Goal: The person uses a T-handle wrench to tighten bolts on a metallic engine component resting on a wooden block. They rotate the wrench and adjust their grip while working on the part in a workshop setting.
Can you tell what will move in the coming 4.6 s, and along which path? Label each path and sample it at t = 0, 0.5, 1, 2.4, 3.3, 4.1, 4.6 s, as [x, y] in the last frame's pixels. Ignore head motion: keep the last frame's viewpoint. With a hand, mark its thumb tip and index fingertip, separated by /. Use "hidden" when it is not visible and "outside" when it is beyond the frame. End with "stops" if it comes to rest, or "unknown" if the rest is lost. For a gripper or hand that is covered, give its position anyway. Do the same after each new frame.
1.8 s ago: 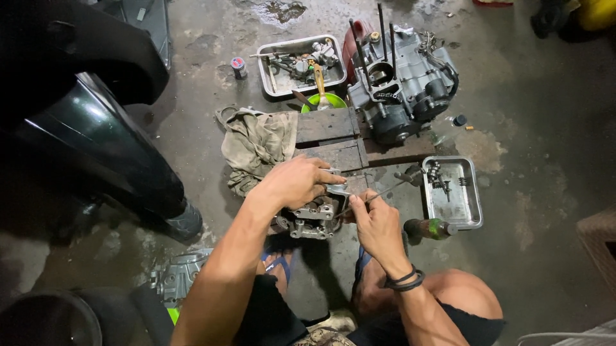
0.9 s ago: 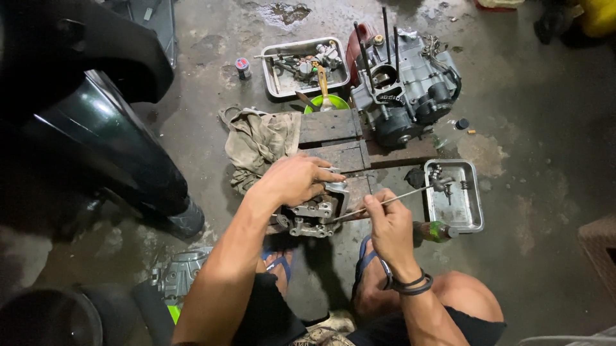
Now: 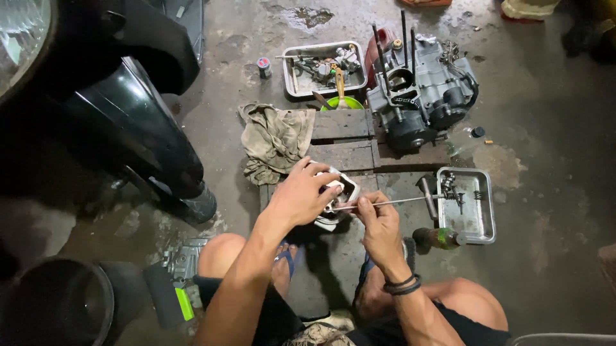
metal T-handle wrench: [393, 202] [404, 232] [396, 253] [383, 246] [379, 246] [380, 247] [384, 249]
silver engine cylinder head: [329, 196] [330, 196] [316, 201] stops
left hand: [339, 188]/[339, 178] [329, 179]/[326, 177] [299, 218]/[305, 202] [305, 222]/[312, 205] [303, 222]/[311, 205] stops
right hand: [361, 197]/[352, 205] [381, 205]/[382, 193] [368, 239]/[359, 231] [347, 238]/[346, 236] [346, 238]/[344, 237] [347, 238]/[345, 242] [348, 239]/[344, 242]

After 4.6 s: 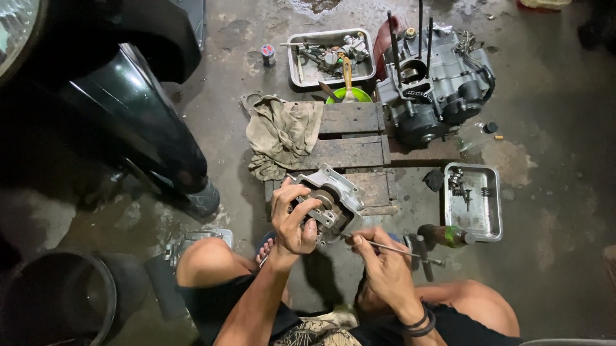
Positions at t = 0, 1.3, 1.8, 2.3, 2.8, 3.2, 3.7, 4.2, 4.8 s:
metal T-handle wrench: [395, 250] [390, 259] [387, 263] [388, 260] [385, 260] [386, 260] [396, 255] [394, 246] [391, 243]
left hand: [310, 219]/[319, 201] [301, 215]/[309, 198] [297, 214]/[305, 197] [296, 214]/[305, 197] [296, 213]/[305, 195] [297, 214]/[307, 197] [301, 215]/[310, 198] [313, 222]/[322, 202] [313, 221]/[323, 203]

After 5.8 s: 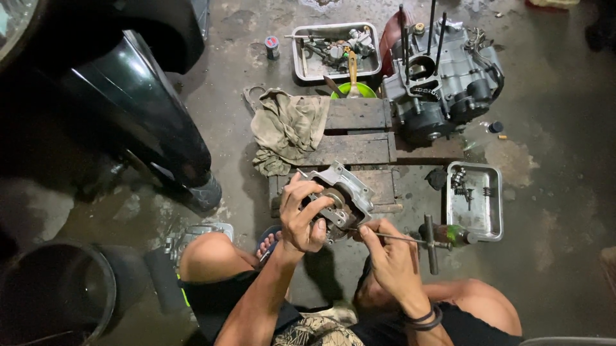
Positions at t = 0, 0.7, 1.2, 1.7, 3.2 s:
metal T-handle wrench: [400, 238] [405, 258] [386, 269] [370, 276] [380, 271]
left hand: [321, 220]/[330, 200] [302, 209]/[312, 192] [306, 207]/[312, 190] stops
right hand: [364, 229]/[360, 235] [376, 243]/[369, 236] [362, 245]/[356, 247] [352, 246]/[355, 248] [360, 248]/[360, 260]

